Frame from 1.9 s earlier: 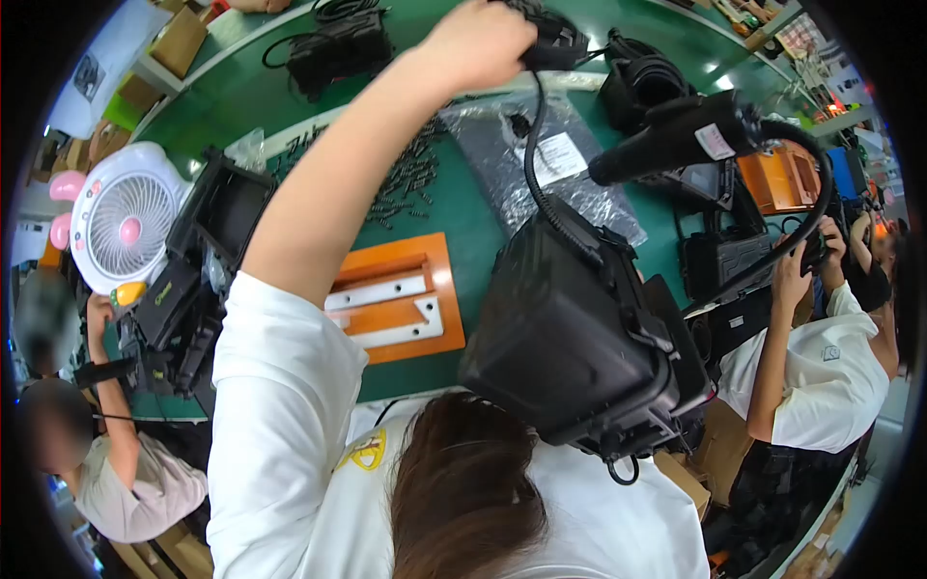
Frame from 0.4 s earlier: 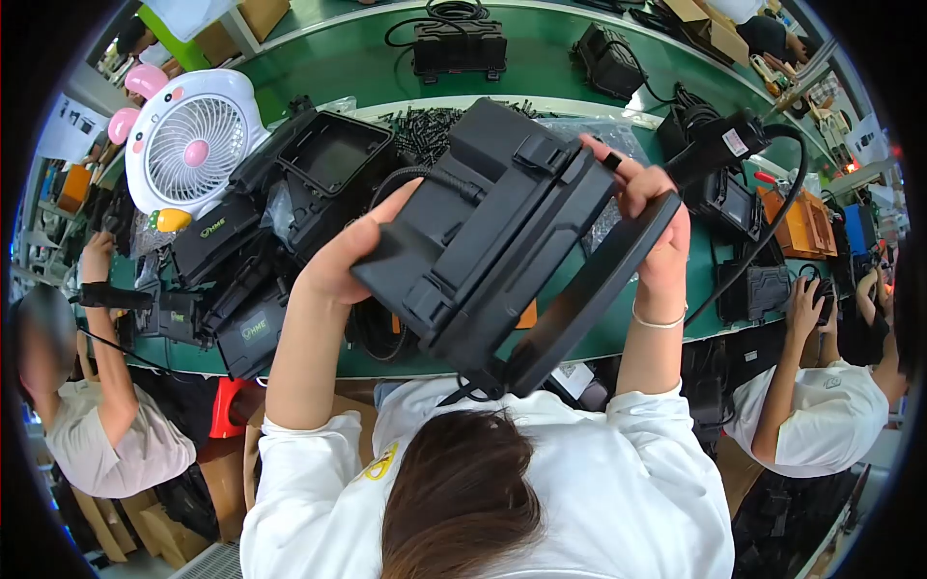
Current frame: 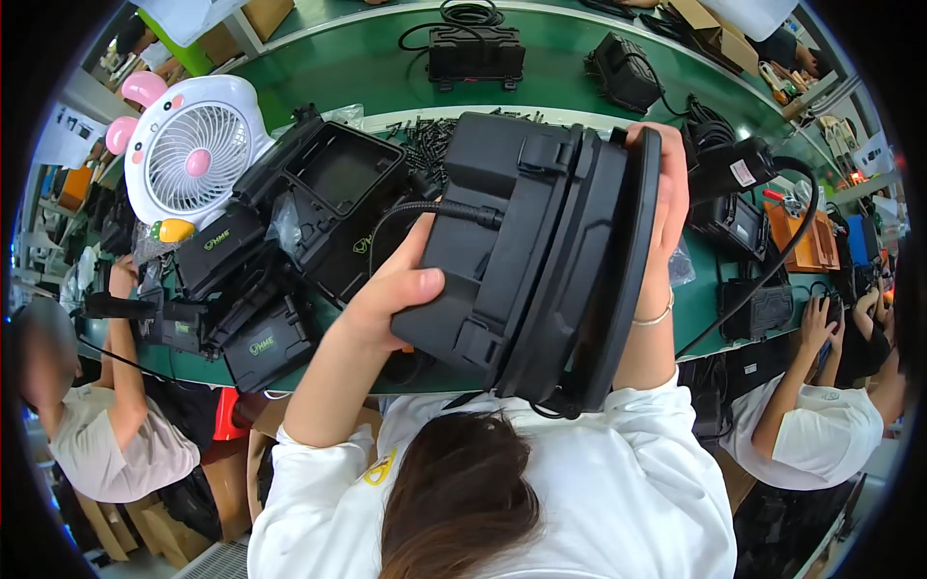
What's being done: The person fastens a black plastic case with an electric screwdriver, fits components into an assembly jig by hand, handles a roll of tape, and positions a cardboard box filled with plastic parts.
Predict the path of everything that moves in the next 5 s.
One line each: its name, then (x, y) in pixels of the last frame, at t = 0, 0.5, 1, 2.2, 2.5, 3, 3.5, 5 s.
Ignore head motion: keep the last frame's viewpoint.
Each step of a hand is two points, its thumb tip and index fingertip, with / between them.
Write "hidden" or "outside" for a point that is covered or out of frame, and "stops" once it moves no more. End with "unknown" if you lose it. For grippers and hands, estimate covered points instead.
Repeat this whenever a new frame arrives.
black plastic case with hinged lid: (524, 261) (547, 254) (534, 284) (537, 299) (531, 292) (541, 278) (551, 307) (551, 303)
black electric screwdriver: (729, 169) (729, 169) (729, 169) (729, 169) (729, 169) (696, 171) (786, 310) (729, 342)
left hand: (432, 277)/(470, 202) (451, 283)/(461, 187) (554, 223)/(532, 135) (598, 196)/(578, 180) (585, 188)/(562, 172) (579, 205)/(546, 168) (613, 293)/(629, 270) (634, 283)/(617, 252)
right hand: (664, 172)/(630, 142) (695, 158)/(648, 134) (644, 179)/(607, 178) (690, 249)/(674, 222) (635, 206)/(627, 175) (671, 179)/(721, 182) (840, 353)/(813, 270) (801, 361)/(753, 288)

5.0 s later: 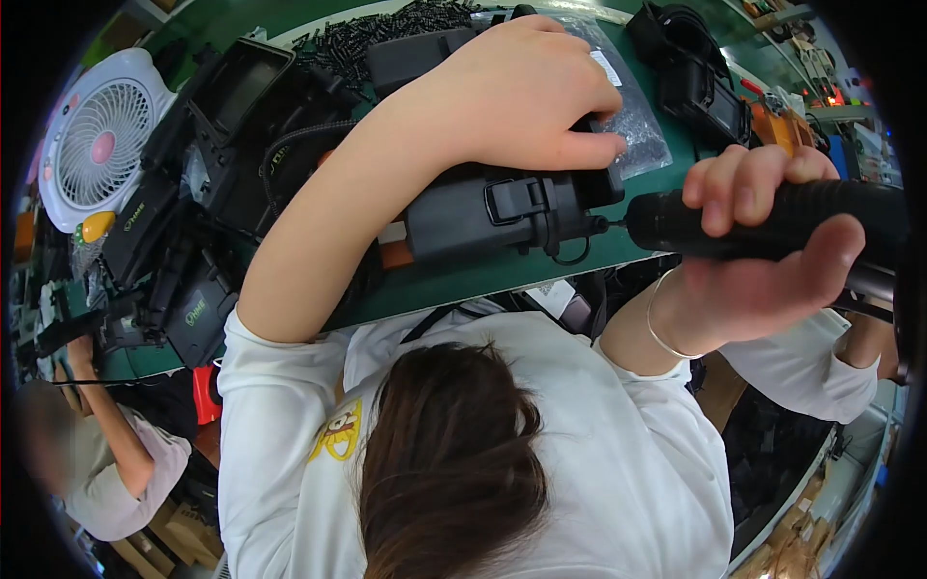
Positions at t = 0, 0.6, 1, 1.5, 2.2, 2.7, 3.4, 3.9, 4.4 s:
black plastic case with hinged lid: (500, 185) (500, 180) (514, 189) (489, 138) hidden outside outside stops
coiled black cable: (359, 282) (359, 282) (359, 282) (330, 245) hidden outside outside stops
black electric screwdriver: (768, 221) (779, 152) (724, 44) stops
left hand: (611, 149)/(581, 115) (613, 153)/(582, 121) (564, 118)/(567, 67) (316, 283)/(267, 241) unknown
right hand: (864, 261)/(788, 149) (805, 155)/(780, 117) (637, 161)/(575, 91) (597, 196)/(583, 110) outside outside outside outside outside

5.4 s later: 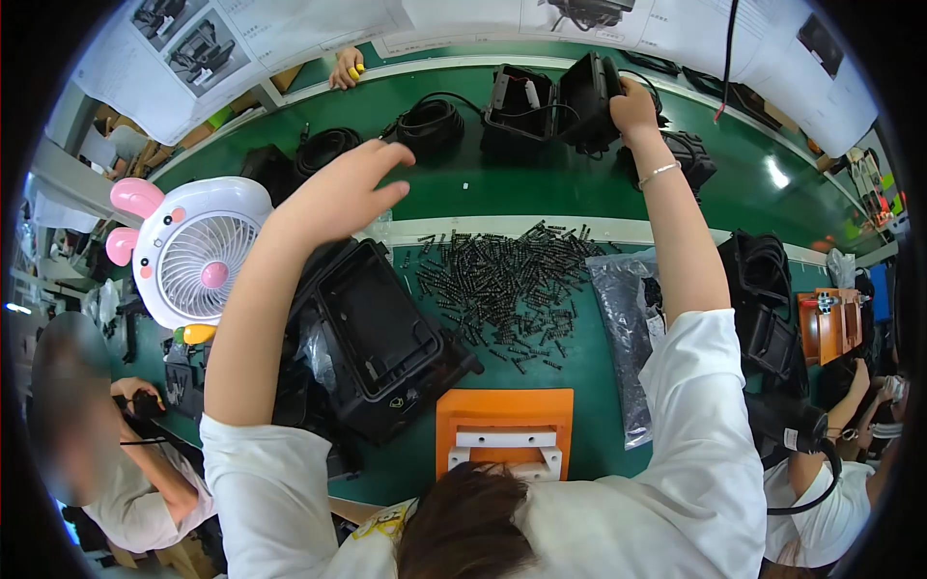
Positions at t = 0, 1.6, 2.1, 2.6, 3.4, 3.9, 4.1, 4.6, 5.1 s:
black plastic case with hinged lid: (553, 106) (630, 220) stops

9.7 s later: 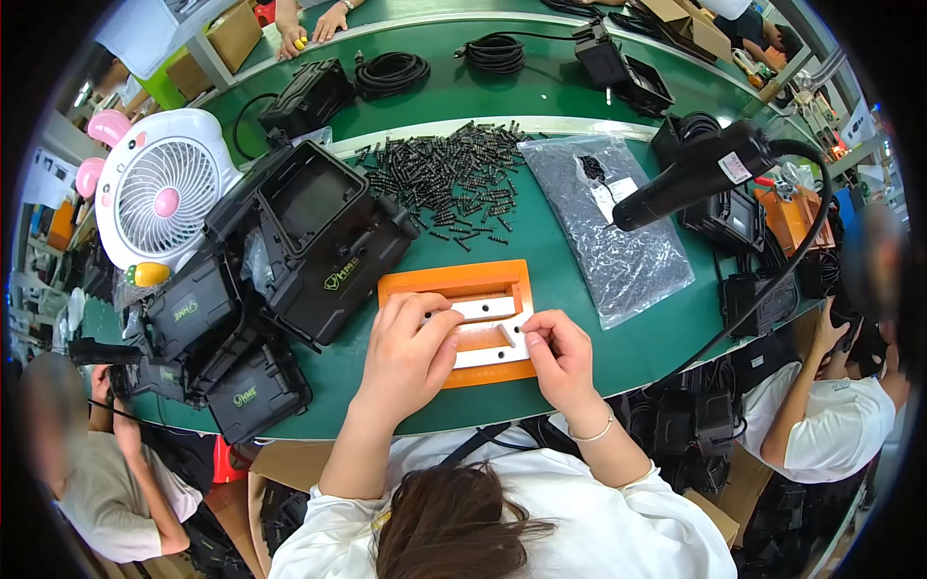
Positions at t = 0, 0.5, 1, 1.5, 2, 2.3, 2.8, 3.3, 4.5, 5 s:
right hand: (529, 334)/(528, 331) (530, 334)/(528, 331) (532, 334)/(529, 331) (530, 334)/(529, 329) (530, 333)/(529, 329) (529, 334)/(528, 330) (531, 333)/(530, 329) (523, 356)/(530, 340) (501, 441)/(480, 424) (518, 340)/(517, 327)

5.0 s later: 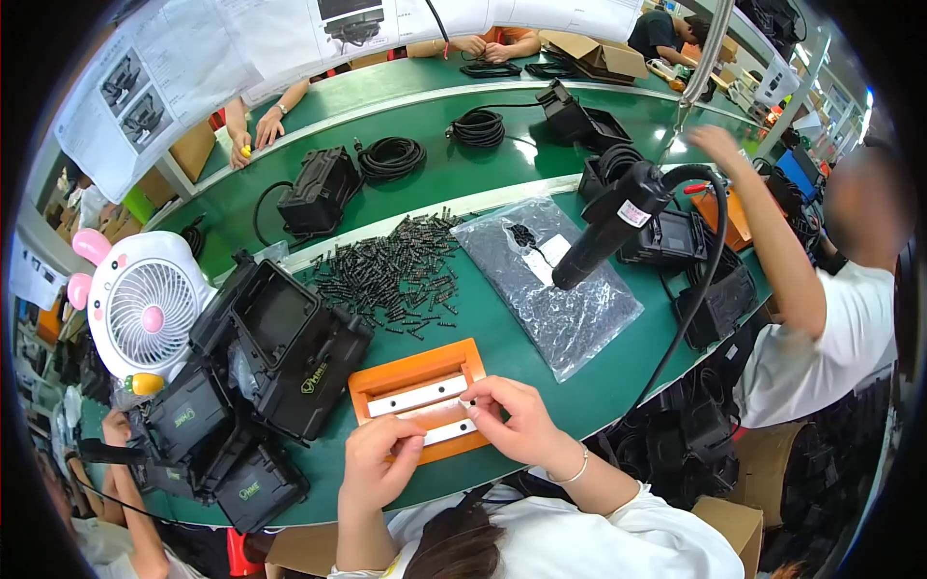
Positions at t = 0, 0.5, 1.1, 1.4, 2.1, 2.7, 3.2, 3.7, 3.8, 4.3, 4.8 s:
left hand: (418, 438)/(417, 435) (442, 440)/(437, 434) (445, 438)/(442, 431) (448, 441)/(442, 432) (446, 441)/(442, 435) (444, 441)/(442, 435) (446, 442)/(442, 436) (449, 438)/(447, 432) (449, 440)/(447, 432) (447, 437)/(445, 431) (444, 438)/(436, 436)

